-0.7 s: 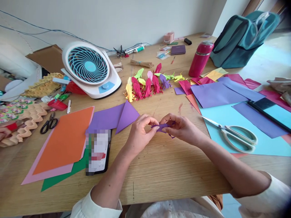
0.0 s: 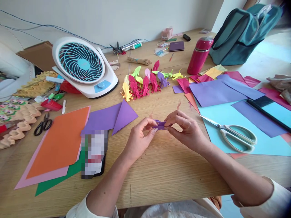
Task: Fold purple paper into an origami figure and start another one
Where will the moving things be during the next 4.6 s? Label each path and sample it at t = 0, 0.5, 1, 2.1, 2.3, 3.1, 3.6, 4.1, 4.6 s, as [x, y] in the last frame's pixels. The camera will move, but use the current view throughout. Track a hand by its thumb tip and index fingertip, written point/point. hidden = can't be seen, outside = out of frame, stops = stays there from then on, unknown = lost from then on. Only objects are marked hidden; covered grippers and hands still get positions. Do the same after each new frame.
small purple origami figure: [160, 125] [160, 123] [159, 122] [160, 122] [159, 124] [160, 125] [160, 124] [163, 120] [160, 126]
left hand: [157, 129]/[158, 127] [151, 127]/[156, 129] [149, 126]/[154, 127] [154, 127]/[157, 124] [155, 128]/[158, 124] [155, 129]/[160, 127] [154, 128]/[158, 127] [155, 126]/[150, 126] [158, 126]/[157, 123]
right hand: [167, 126]/[166, 128] [171, 125]/[167, 124] [165, 129]/[163, 124] [163, 126]/[164, 123] [163, 126]/[164, 122] [162, 128]/[162, 126] [163, 126]/[164, 126] [169, 123]/[169, 125] [168, 130]/[161, 133]

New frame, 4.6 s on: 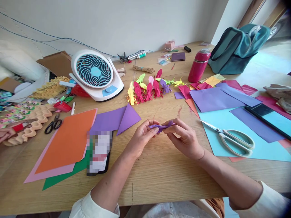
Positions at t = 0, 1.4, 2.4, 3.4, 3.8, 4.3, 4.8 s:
left hand: [160, 127]/[159, 125] [156, 130]/[163, 127] [158, 130]/[160, 130] [158, 131]/[160, 130] [158, 130]/[159, 131] [156, 130]/[156, 132] [155, 130]/[156, 130]
right hand: [169, 131]/[163, 133] [167, 124]/[171, 125] [165, 129]/[164, 129] [165, 129]/[167, 129] [165, 130]/[167, 130] [164, 128]/[167, 129] [164, 127]/[169, 115]

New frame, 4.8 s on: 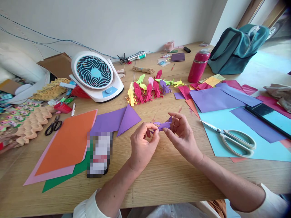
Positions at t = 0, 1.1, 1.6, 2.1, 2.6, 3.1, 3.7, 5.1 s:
small purple origami figure: [163, 126] [164, 127] [163, 126] [164, 127] [164, 126] [163, 127] [163, 127] [157, 129]
left hand: [155, 131]/[157, 131] [157, 132]/[156, 134] [157, 129]/[154, 130] [158, 131]/[156, 129] [158, 130]/[161, 126] [156, 130]/[159, 129] [157, 127]/[151, 123] [160, 131]/[154, 117]
right hand: [164, 128]/[169, 115] [162, 129]/[167, 115] [166, 125]/[168, 114] [162, 128]/[167, 115] [167, 123]/[170, 114] [165, 125]/[168, 114] [164, 128]/[167, 114] [160, 132]/[160, 120]

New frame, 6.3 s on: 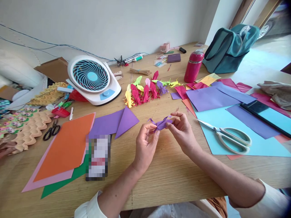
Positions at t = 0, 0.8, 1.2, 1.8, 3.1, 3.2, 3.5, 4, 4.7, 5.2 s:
small purple origami figure: [161, 124] [154, 129] [153, 129] [153, 131] [155, 131] stops
right hand: [166, 122]/[171, 116] [165, 130]/[161, 131] [164, 132]/[160, 133] [163, 133]/[158, 133] [163, 129]/[163, 132] [163, 129]/[163, 132] [164, 129]/[165, 129] [162, 130]/[162, 129] [162, 130]/[162, 131] [162, 130]/[163, 131]

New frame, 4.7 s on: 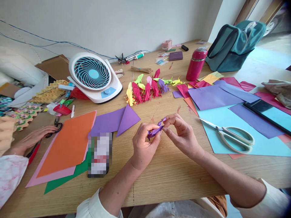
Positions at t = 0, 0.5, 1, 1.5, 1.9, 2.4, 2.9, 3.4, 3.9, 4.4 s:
left hand: [160, 132]/[159, 129] [159, 131]/[159, 129] [157, 131]/[158, 129] [157, 130]/[156, 123] [157, 127]/[154, 119] [157, 129]/[160, 125] [161, 131]/[161, 129] [156, 128]/[155, 127] [159, 129]/[157, 126] [159, 129]/[159, 130]
right hand: [164, 128]/[164, 129] [164, 128]/[166, 129] [162, 128]/[166, 124] [164, 125]/[167, 122] [167, 125]/[167, 120] [166, 128]/[163, 127] [166, 128]/[166, 129] [166, 122]/[164, 124] [163, 128]/[164, 130] [166, 129]/[164, 130]

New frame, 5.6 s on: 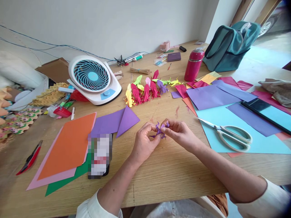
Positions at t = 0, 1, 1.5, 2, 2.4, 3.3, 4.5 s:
small purple origami figure: [161, 130] [156, 125] [156, 126] [157, 127] [157, 127] [158, 126] [154, 128]
left hand: [162, 133]/[162, 134] [160, 129]/[152, 127] [159, 128]/[155, 130] [162, 130]/[157, 130] [161, 129]/[157, 131] stops

